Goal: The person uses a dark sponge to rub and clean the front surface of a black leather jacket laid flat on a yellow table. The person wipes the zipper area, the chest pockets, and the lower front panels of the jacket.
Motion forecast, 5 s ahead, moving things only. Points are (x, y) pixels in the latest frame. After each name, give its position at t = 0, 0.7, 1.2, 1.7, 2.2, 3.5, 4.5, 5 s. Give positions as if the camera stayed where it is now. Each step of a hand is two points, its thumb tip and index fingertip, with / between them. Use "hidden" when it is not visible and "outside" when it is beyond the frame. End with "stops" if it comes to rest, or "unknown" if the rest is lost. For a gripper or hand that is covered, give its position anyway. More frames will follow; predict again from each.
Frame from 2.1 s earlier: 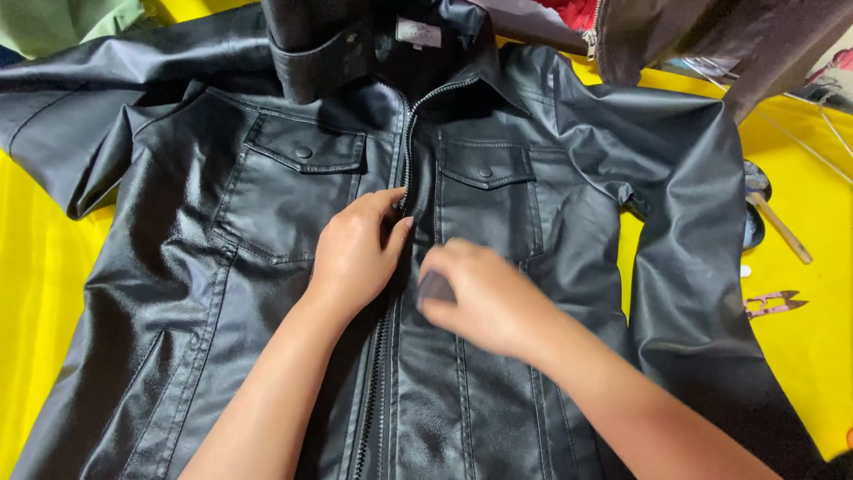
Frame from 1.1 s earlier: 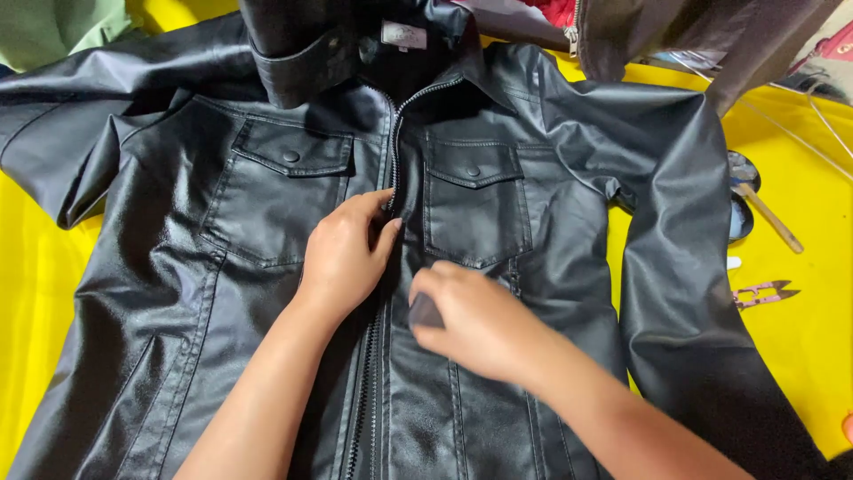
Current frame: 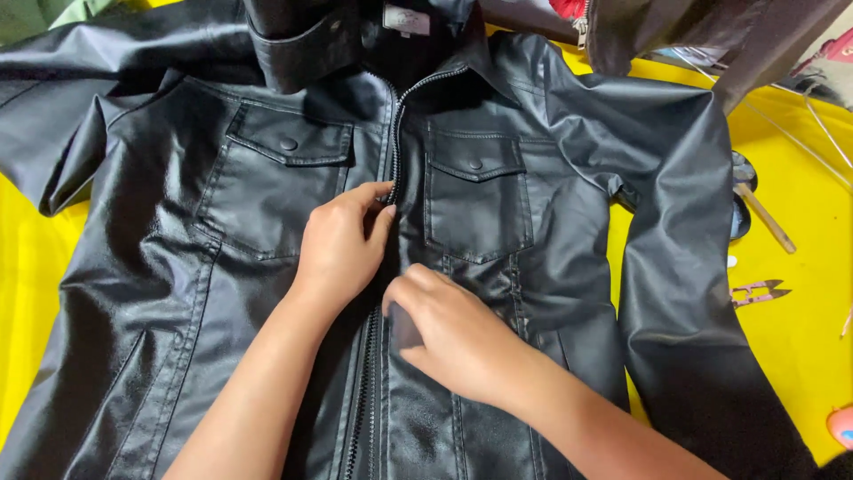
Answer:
dark sponge: (405, 327) (428, 279) (402, 339) (399, 334) (440, 468) (450, 363) (423, 381) (430, 377)
black leather jacket: (391, 260) (387, 261) (388, 259) (388, 258) (386, 264) (397, 291) stops
left hand: (386, 208)/(390, 188) (386, 209)/(387, 186) (385, 211)/(389, 187) (386, 208)/(391, 185) (417, 239)/(392, 184) (393, 353)/(420, 327) (358, 327)/(385, 317) (361, 327)/(384, 317)
right hand: (415, 334)/(390, 296) (429, 298)/(420, 265) (423, 348)/(395, 325) (413, 352)/(407, 328) outside/(432, 450) (441, 379)/(428, 335) (424, 396)/(412, 360) (434, 402)/(420, 370)

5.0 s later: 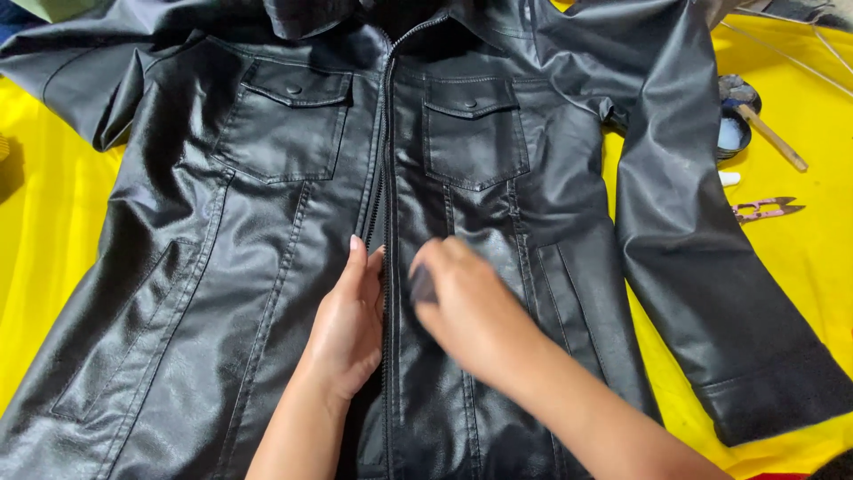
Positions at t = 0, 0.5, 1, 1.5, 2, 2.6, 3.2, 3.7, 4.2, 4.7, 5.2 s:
dark sponge: (422, 285) (411, 314) (420, 306) (453, 376) (610, 373) (543, 394) (552, 301) (459, 201) (445, 232) (440, 332) (450, 219)
black leather jacket: (388, 209) (387, 208) (388, 209) (391, 205) (392, 210) (363, 209) (374, 206) stops
left hand: (355, 233)/(385, 246) (356, 241)/(395, 248) (358, 240)/(400, 246) (392, 247)/(402, 245) (440, 334)/(404, 291) (352, 279)/(320, 228) (377, 184)/(362, 174) (374, 189)/(360, 178) stops
right hand: (427, 307)/(414, 279) (416, 330)/(399, 302) (417, 333)/(401, 307) (437, 404)/(428, 356) (589, 388)/(581, 342) (532, 416)/(530, 367) (526, 329)/(531, 278) (452, 225)/(445, 195) (441, 251)/(433, 226) (433, 352)/(426, 331) (441, 246)/(436, 214)

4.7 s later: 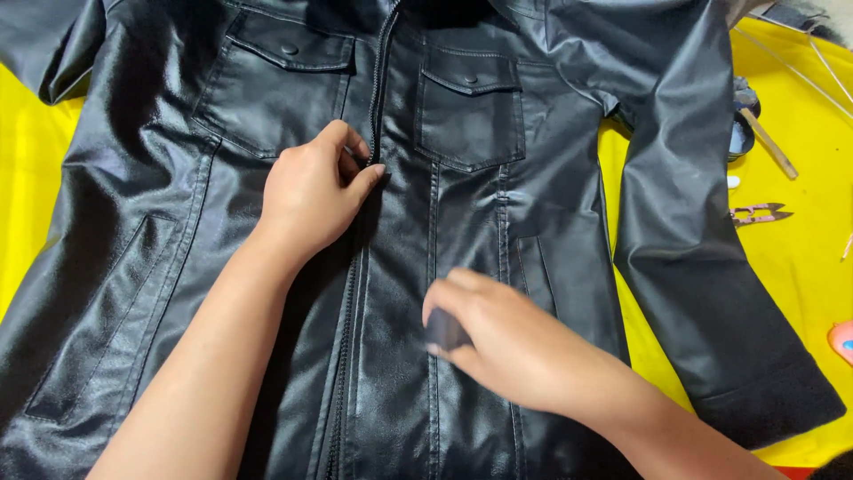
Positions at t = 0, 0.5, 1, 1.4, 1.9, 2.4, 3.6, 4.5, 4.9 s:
dark sponge: (446, 329) (457, 210) (491, 267) (509, 248) (497, 170) (436, 279) (441, 360) (416, 342) (430, 267)
right hand: (438, 350)/(432, 328) (446, 238)/(442, 204) (487, 290)/(482, 255) (498, 269)/(494, 245) (502, 183)/(503, 166) (432, 296)/(420, 270) (437, 390)/(428, 362) (430, 359)/(408, 312) (433, 284)/(415, 256)

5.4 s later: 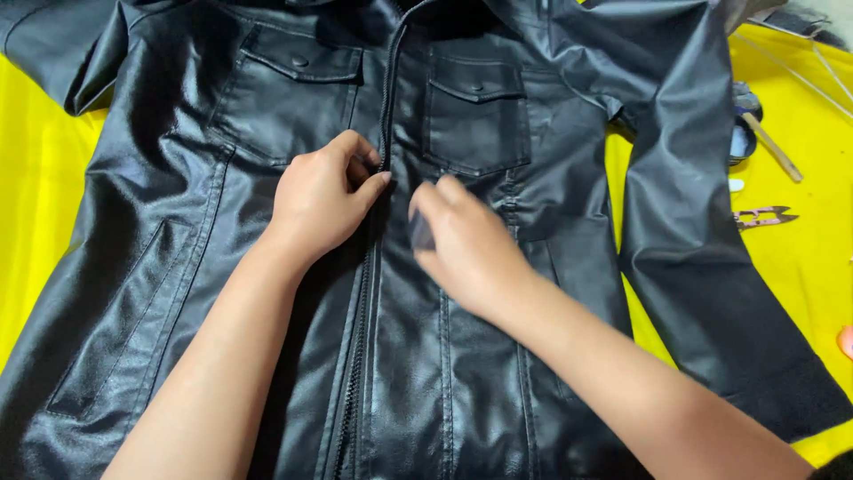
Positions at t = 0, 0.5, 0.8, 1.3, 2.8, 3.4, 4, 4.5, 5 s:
dark sponge: (421, 233) (438, 366) (462, 257) (447, 231) (433, 165) (445, 168) (437, 205) (436, 251) (443, 327)
right hand: (427, 249)/(418, 220) (455, 388)/(428, 358) (456, 288)/(449, 258) (452, 248)/(446, 225) (432, 173)/(430, 157) (437, 186)/(432, 168) (431, 220)/(422, 199) (433, 269)/(422, 251) (453, 348)/(431, 327)

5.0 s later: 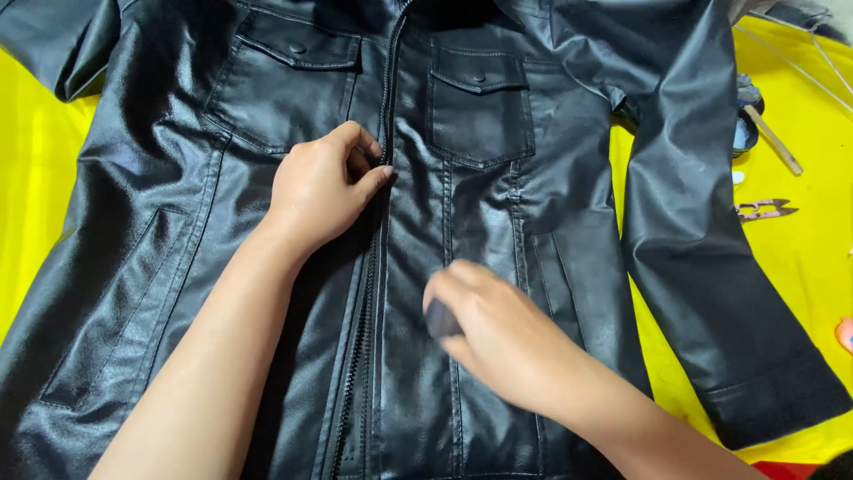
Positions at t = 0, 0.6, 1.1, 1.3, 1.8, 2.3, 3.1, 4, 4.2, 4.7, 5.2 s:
dark sponge: (443, 320) (569, 347) (512, 372) (499, 398) (651, 388) (584, 429) outside (766, 107) (772, 87) (605, 268) (554, 251)
black leather jacket: (382, 189) (383, 191) (401, 161) (371, 178) (395, 192) (372, 176) (383, 193) stops
left hand: (384, 171)/(373, 159) (407, 177)/(373, 180) (405, 93)/(379, 89) (383, 144)/(354, 148) (428, 341)/(390, 329) (344, 338)/(317, 303) (383, 165)/(398, 125) (388, 159)/(400, 148) (388, 160)/(396, 150) (395, 172)/(403, 148) (394, 170)/(403, 150)
right hand: (453, 341)/(431, 319) (546, 372)/(553, 313) (495, 402)/(505, 339) (481, 423)/(484, 367) (627, 407)/(643, 351) (560, 455)/(581, 392) (816, 239)/(841, 208) (737, 129)/(722, 141) (767, 122)/(752, 119) (591, 284)/(587, 253) (551, 272)/(544, 242)

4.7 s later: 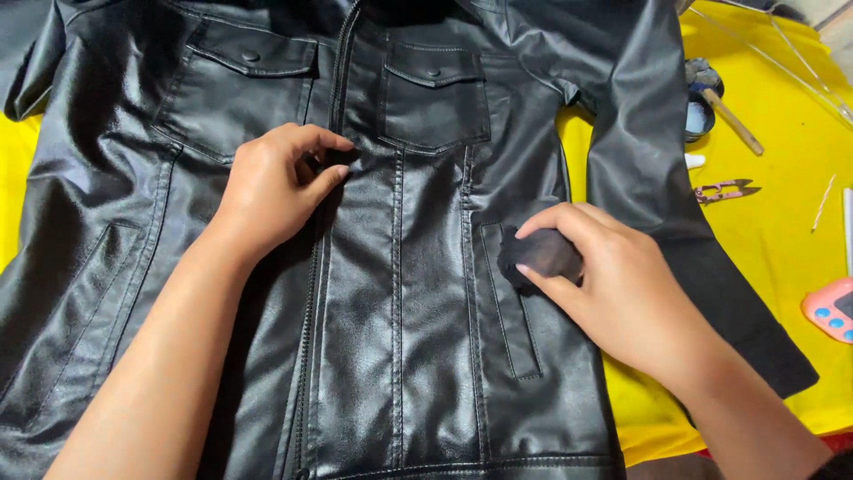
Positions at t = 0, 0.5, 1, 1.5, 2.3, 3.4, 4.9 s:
dark sponge: (541, 256) (504, 243) (510, 233) (496, 235) (507, 245) (531, 360) (539, 374)
left hand: (340, 174)/(347, 149) (340, 172)/(347, 152) (341, 174)/(348, 152) (341, 174)/(350, 153) (439, 312)/(460, 218) (426, 295)/(446, 219) (420, 293)/(442, 216)
right hand: (528, 273)/(523, 243) (503, 264)/(493, 234) (513, 250)/(498, 222) (500, 242)/(487, 221) (520, 268)/(491, 245) (561, 387)/(515, 347) (561, 395)/(523, 360)

